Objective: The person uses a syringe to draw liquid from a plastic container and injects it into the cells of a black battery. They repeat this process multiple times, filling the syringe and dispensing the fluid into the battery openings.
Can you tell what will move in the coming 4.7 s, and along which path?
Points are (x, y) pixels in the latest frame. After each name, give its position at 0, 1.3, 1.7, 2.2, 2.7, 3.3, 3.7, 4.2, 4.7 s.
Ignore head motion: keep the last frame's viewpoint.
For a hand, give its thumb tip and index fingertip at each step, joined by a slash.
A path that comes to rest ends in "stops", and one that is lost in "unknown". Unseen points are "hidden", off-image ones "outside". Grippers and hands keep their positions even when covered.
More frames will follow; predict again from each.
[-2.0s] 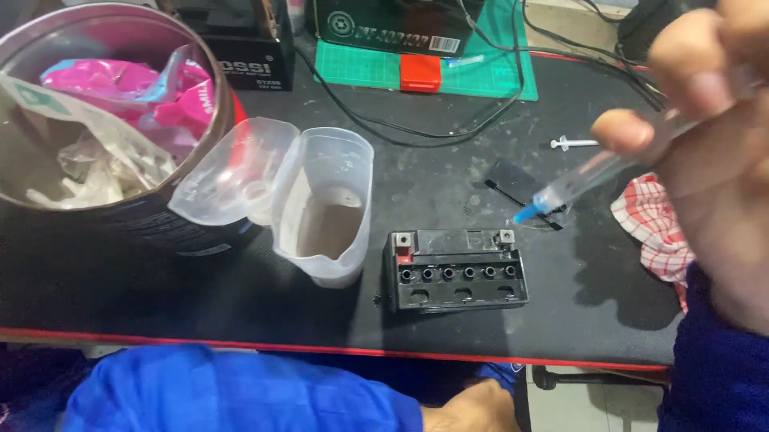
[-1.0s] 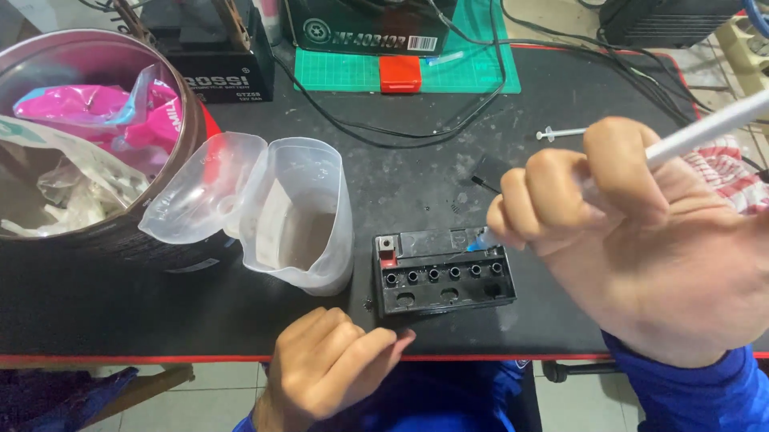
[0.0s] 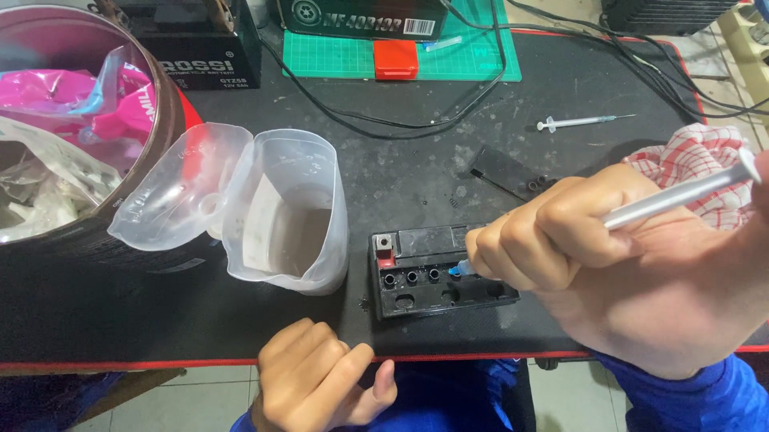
large clear syringe with blue needle hub: (601, 222) (639, 230) (659, 232) (660, 238) (660, 242) (577, 244) (532, 255) (648, 239) (688, 229)
left hand: (391, 364)/(364, 358) (392, 357)/(375, 334) stops
right hand: (758, 173)/(632, 240) (744, 233)/(678, 252) (763, 236)/(706, 256) (724, 247)/(696, 266) (725, 243)/(692, 265) (690, 217)/(602, 268) (627, 238)/(573, 266) (737, 225)/(696, 240) outside/(721, 225)

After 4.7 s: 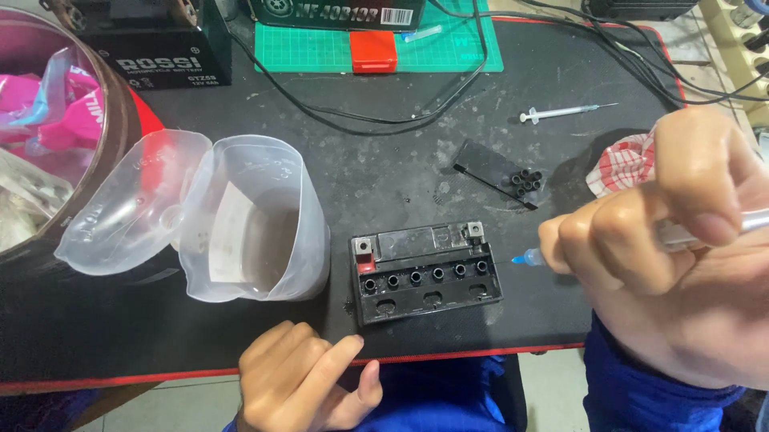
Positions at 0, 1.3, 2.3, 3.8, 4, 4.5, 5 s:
large clear syringe with blue needle hub: (667, 235) (609, 269) (480, 284) (524, 271) (512, 261) (619, 227) (575, 244)
right hand: (762, 242)/(702, 227) (731, 284)/(694, 275) (543, 287)/(532, 285) (602, 263)/(558, 269) (585, 249)/(504, 294) (693, 267)/(662, 259) (656, 229)/(608, 236)

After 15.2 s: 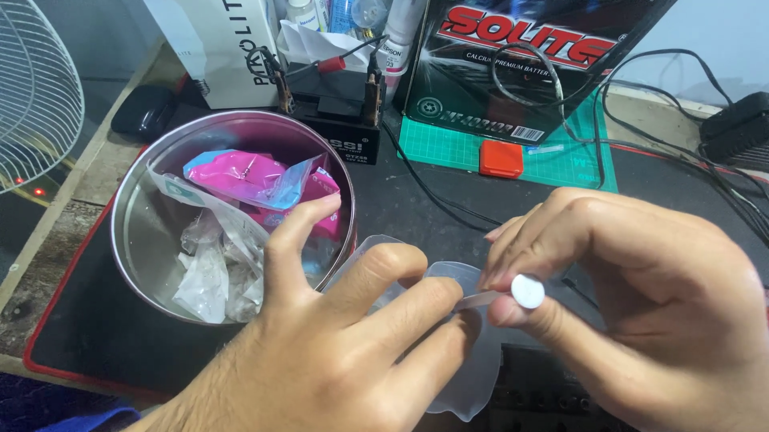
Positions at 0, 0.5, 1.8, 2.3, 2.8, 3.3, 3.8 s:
large clear syringe with blue needle hub: (475, 301) (479, 311) hidden hidden outside outside outside
left hand: (439, 316)/(433, 342) (449, 328)/(436, 350) outside/(463, 420) outside outside outside unknown

